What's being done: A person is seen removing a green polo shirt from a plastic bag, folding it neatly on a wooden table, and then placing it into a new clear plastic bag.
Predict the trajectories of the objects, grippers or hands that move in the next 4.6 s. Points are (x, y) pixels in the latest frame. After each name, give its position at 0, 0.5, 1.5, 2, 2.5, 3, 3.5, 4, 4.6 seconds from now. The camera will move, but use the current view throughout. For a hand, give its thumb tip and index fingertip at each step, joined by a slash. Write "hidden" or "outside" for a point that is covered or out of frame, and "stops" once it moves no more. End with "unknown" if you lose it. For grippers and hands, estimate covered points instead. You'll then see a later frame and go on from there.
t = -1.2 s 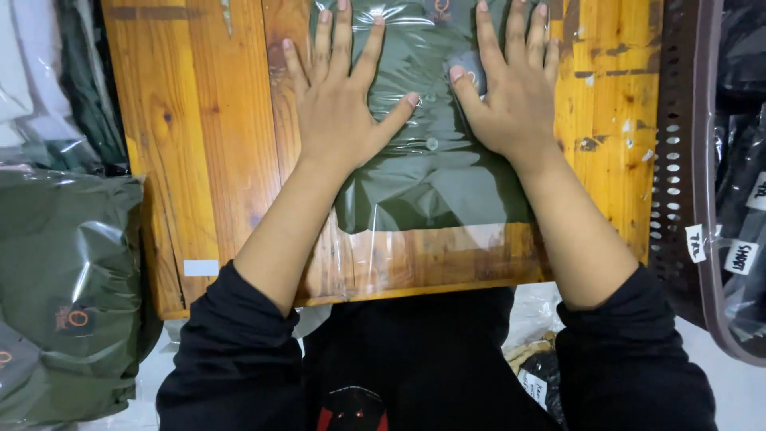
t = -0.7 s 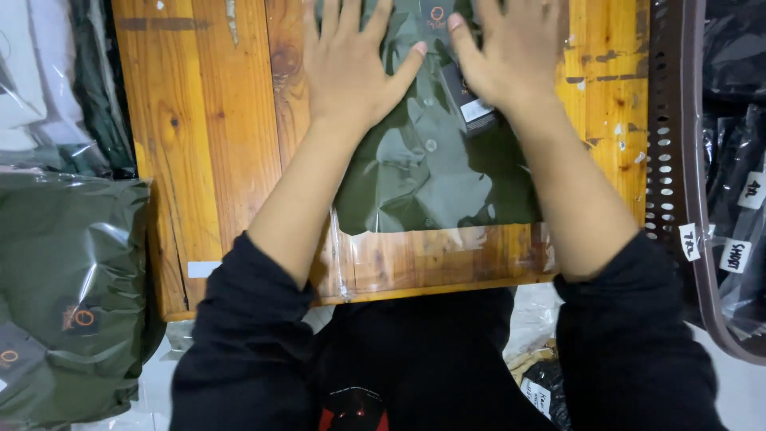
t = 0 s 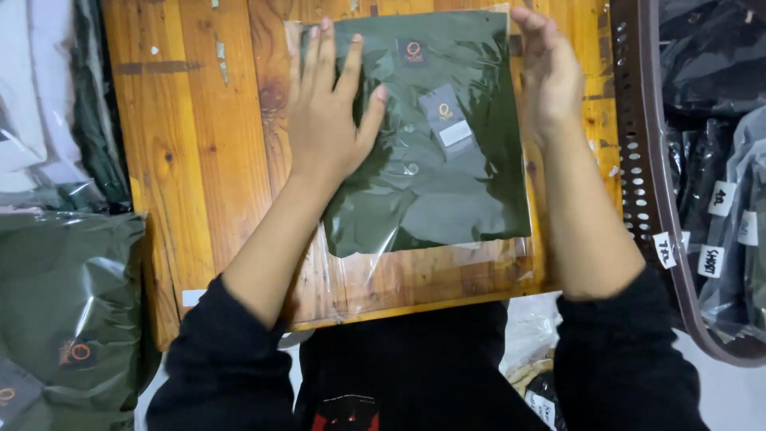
green polo shirt in clear plastic bag: (416, 141) (416, 141) (410, 193) (415, 214) (457, 173) (415, 158) (418, 178) (427, 181) (430, 183)
left hand: (383, 92)/(361, 39) (370, 181)/(326, 124) (327, 137)/(356, 143) (318, 161)/(373, 153) (417, 152)/(416, 141) (424, 305)/(441, 244) (327, 337)/(310, 317) (264, 358)/(230, 334) (270, 365)/(237, 331)
right hand: (548, 32)/(514, 16) (459, 161)/(483, 108) (340, 308)/(388, 229) (426, 245)/(454, 233) (513, 163)/(504, 133) (599, 233)/(658, 218) (471, 225)/(476, 181) (479, 222)/(485, 183) (474, 217)/(482, 178)

